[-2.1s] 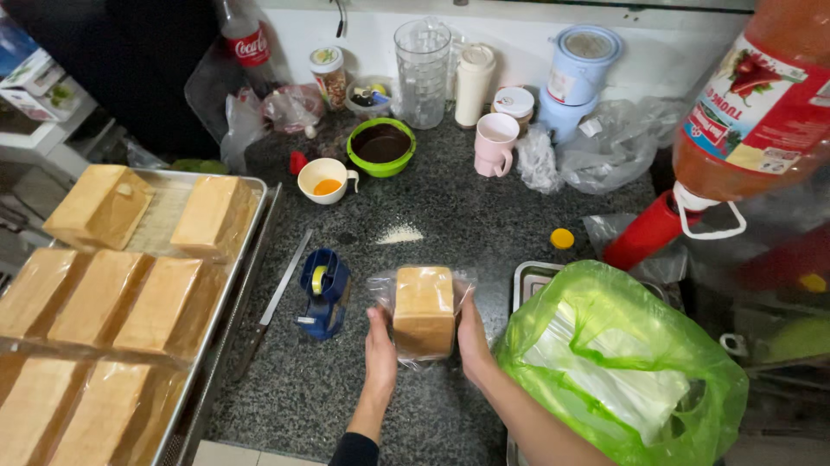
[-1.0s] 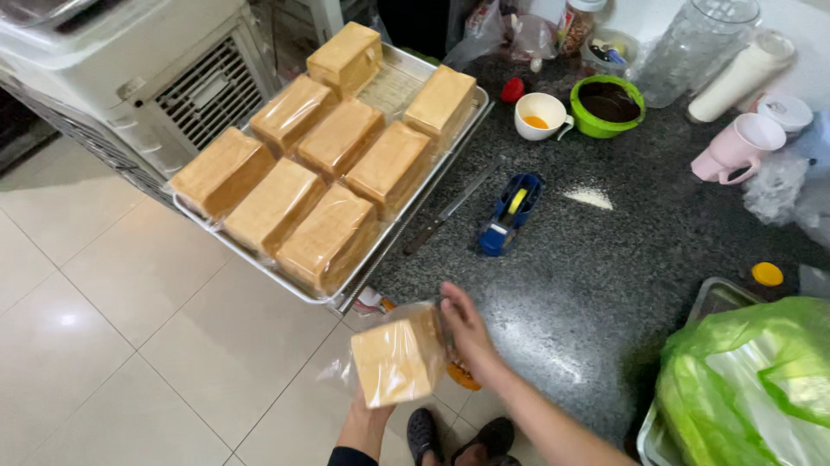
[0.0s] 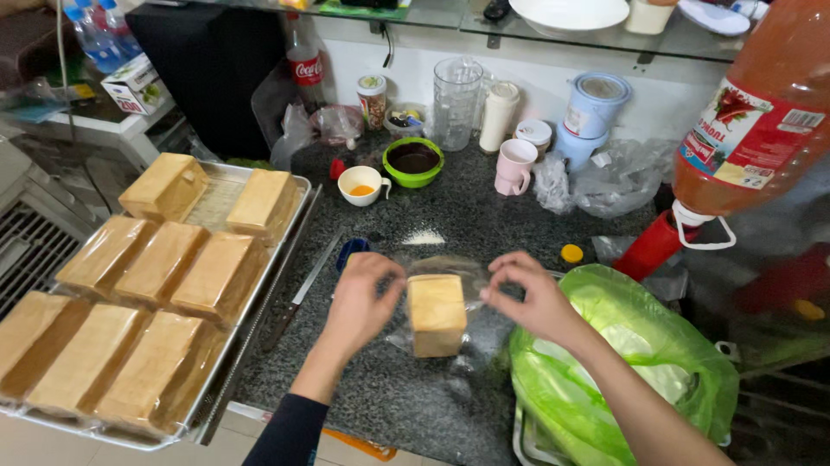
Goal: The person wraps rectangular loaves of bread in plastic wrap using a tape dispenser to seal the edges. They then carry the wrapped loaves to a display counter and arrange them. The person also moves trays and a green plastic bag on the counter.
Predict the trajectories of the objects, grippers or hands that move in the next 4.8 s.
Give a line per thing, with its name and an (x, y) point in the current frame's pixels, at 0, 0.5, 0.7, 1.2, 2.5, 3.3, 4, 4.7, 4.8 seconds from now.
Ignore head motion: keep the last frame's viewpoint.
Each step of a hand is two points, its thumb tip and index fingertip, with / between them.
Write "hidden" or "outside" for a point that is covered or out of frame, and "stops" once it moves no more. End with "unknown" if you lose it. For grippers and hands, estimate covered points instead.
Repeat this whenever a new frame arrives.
bread loaf in clear plastic wrap: (437, 313) (436, 303) (442, 290) (427, 288) (434, 283) (419, 298) (418, 303) (427, 294) (426, 293)
left hand: (401, 283)/(398, 277) (401, 259)/(391, 261) (403, 253)/(398, 253) (390, 244)/(387, 243) (442, 314)/(442, 293) (428, 262)/(431, 230) (426, 275)/(436, 262) (417, 324)/(433, 292) (410, 319)/(429, 292)
right hand: (485, 298)/(496, 291) (466, 260)/(461, 241) (478, 254)/(472, 239) (466, 260)/(467, 236) (446, 294)/(454, 288) (423, 318)/(428, 302) (415, 337)/(422, 301) (432, 325)/(444, 290) (429, 323)/(441, 286)

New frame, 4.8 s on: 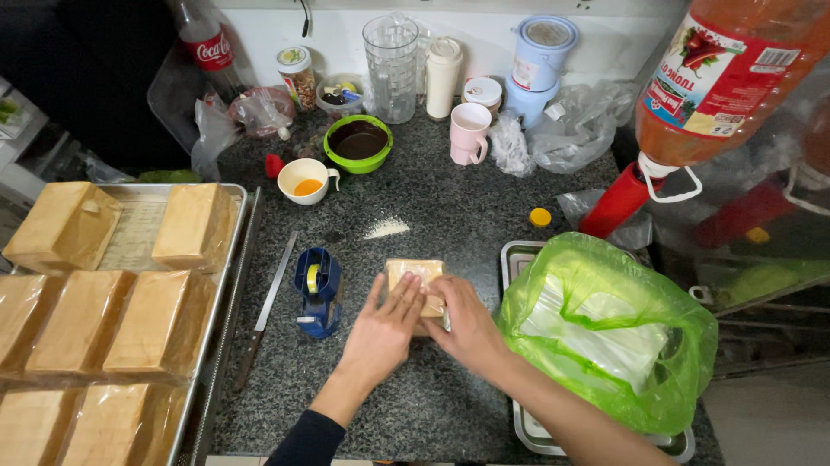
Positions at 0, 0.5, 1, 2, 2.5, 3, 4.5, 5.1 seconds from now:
bread loaf in clear plastic wrap: (416, 293) (407, 278) (399, 277) (402, 274) (399, 272) (390, 268) (396, 270) (401, 277)
strip of clear tape: hidden hidden hidden (309, 315) (304, 315) (379, 265) hidden hidden
left hand: (404, 323)/(420, 290) (383, 308)/(395, 283) (316, 303)/(302, 302) (309, 323)/(314, 330) (308, 324)/(299, 330) (381, 264)/(383, 287) (378, 289)/(386, 291) (416, 312)/(361, 264)
right hand: (425, 324)/(433, 283) (407, 320)/(401, 266) (398, 312)/(391, 268) (398, 306)/(392, 264) (396, 302)/(390, 260) (392, 304)/(387, 260) (394, 307)/(379, 267) (422, 280)/(419, 266)

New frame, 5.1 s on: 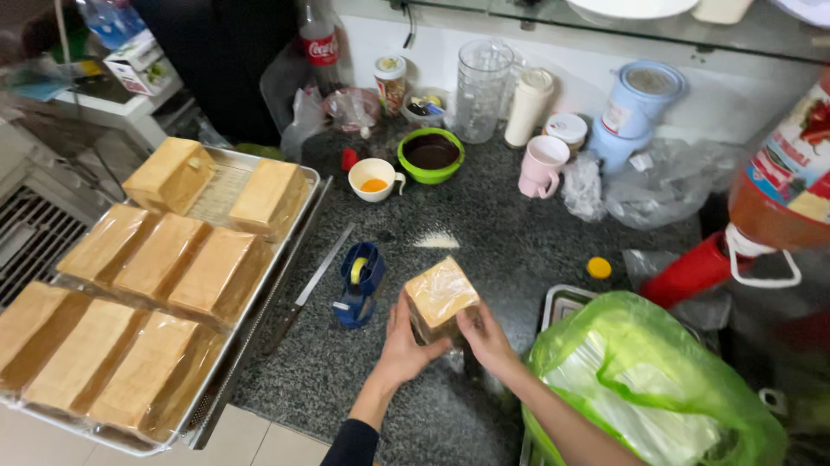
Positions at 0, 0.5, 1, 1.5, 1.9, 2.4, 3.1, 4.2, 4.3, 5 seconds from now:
bread loaf in clear plastic wrap: (441, 300) (349, 248) (276, 147) (218, 185) stops
rectangular bread loaf: (170, 175) (170, 175) (170, 175) (170, 175) (259, 139) (254, 82) (468, 252) (449, 330) (454, 333) (461, 331)
left hand: (451, 341)/(408, 282) (341, 248)/(263, 159) (276, 135)/(233, 77) (250, 131)/(224, 140) (249, 147)/(247, 169) (238, 105)/(218, 107) (425, 242)/(408, 215) (442, 361)/(441, 321) (444, 371)/(445, 328) (638, 462)/(641, 465)
right hand: (463, 310)/(462, 295) (415, 238)/(401, 233) (381, 143)/(374, 142) (312, 90)/(312, 98) (277, 105)/(285, 120) (320, 44)/(308, 67) (530, 232)/(504, 249) (479, 330)/(464, 333) (493, 332)/(480, 331) outside

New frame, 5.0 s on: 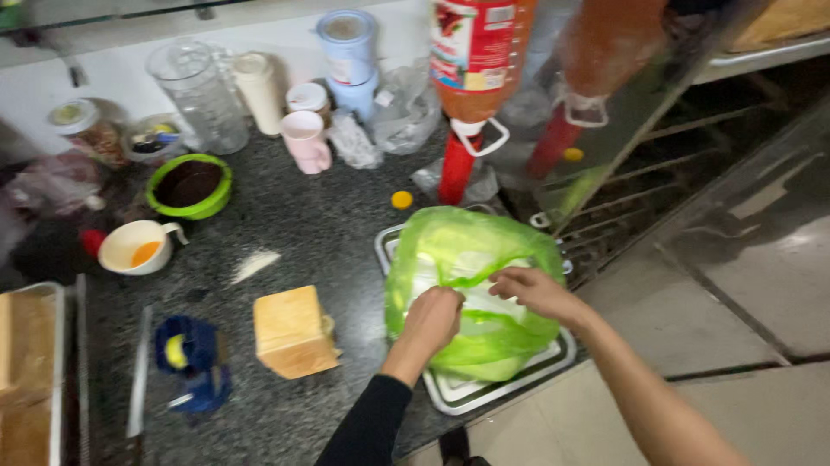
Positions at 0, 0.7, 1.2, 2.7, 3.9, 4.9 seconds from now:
rectangular bread loaf: (294, 331) (294, 331) (294, 331) (294, 331) (294, 331) (288, 303)
clear plastic bag: hidden (492, 269) (497, 240) (211, 424) (292, 369) (294, 310)
left hand: (451, 307)/(455, 307) (470, 273)/(466, 275) (483, 169)/(472, 177) (82, 389)/(130, 411) (226, 312)/(233, 310) (228, 322)/(263, 299)
right hand: (500, 282)/(492, 282) (524, 229)/(507, 233) (498, 185)/(494, 178) (228, 248)/(252, 276) (311, 275)/(312, 284) (329, 287)/(307, 289)

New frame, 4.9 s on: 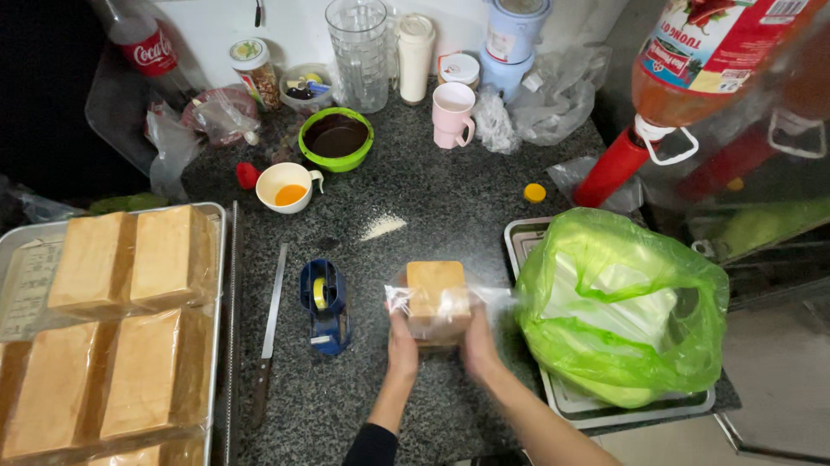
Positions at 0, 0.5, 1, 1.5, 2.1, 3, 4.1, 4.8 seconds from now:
rectangular bread loaf: (437, 302) (423, 306) (406, 307) (391, 312) outside (423, 284) (391, 289) (391, 286)
clear plastic bag: (441, 311) (419, 304) (403, 304) (387, 312) outside (416, 268) (393, 268) (393, 264)
left hand: (389, 302)/(415, 289) (377, 309)/(402, 301) (356, 312)/(382, 303) (344, 327)/(370, 318) outside/(298, 463) (368, 289)/(367, 278) (352, 246)/(345, 249) (383, 308)/(339, 291)
right hand: (479, 301)/(454, 292) (470, 285)/(437, 282) (452, 298)/(429, 292) (425, 300)/(405, 306) (316, 422)/(297, 430) (467, 265)/(469, 257) (438, 242)/(437, 216) (414, 296)/(442, 249)

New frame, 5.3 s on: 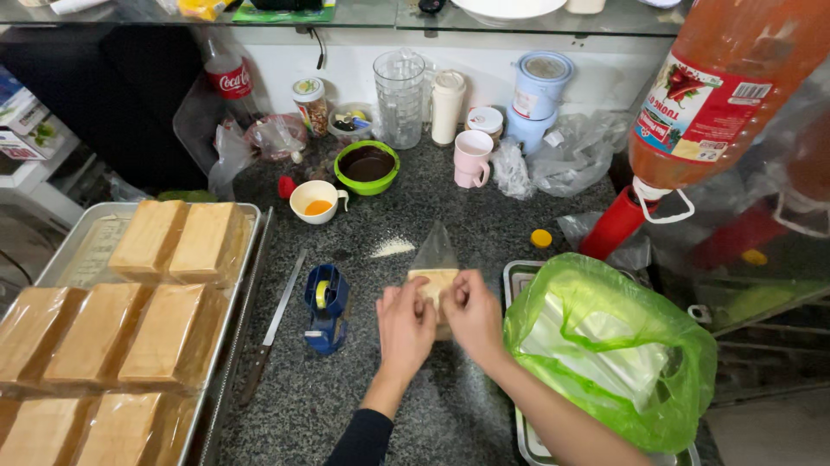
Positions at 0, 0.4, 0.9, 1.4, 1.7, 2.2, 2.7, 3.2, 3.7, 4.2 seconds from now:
rectangular bread loaf: (434, 298) (431, 292) (437, 300) (428, 300) (422, 294) (431, 298) (431, 304) (430, 305) (427, 297) (400, 295)
clear plastic bag: (434, 278) (433, 275) (438, 285) (432, 286) (422, 285) (431, 289) (429, 303) (428, 305) (427, 297) (400, 295)
left hand: (430, 303)/(425, 283) (441, 309)/(436, 285) (435, 309)/(437, 279) (429, 309)/(434, 287) (432, 314)/(432, 298) (423, 339)/(430, 320) (432, 264)/(439, 259) (431, 285)/(439, 271) (424, 330)/(430, 295) (381, 321)/(395, 295)
right hand: (443, 291)/(456, 284) (453, 286)/(460, 277) (457, 253)/(439, 232) (455, 275)/(477, 261) (439, 300)/(442, 291) (436, 329)/(436, 302) (435, 331)/(436, 301) (443, 338)/(433, 298) (437, 326)/(445, 293) (402, 332)/(396, 282)

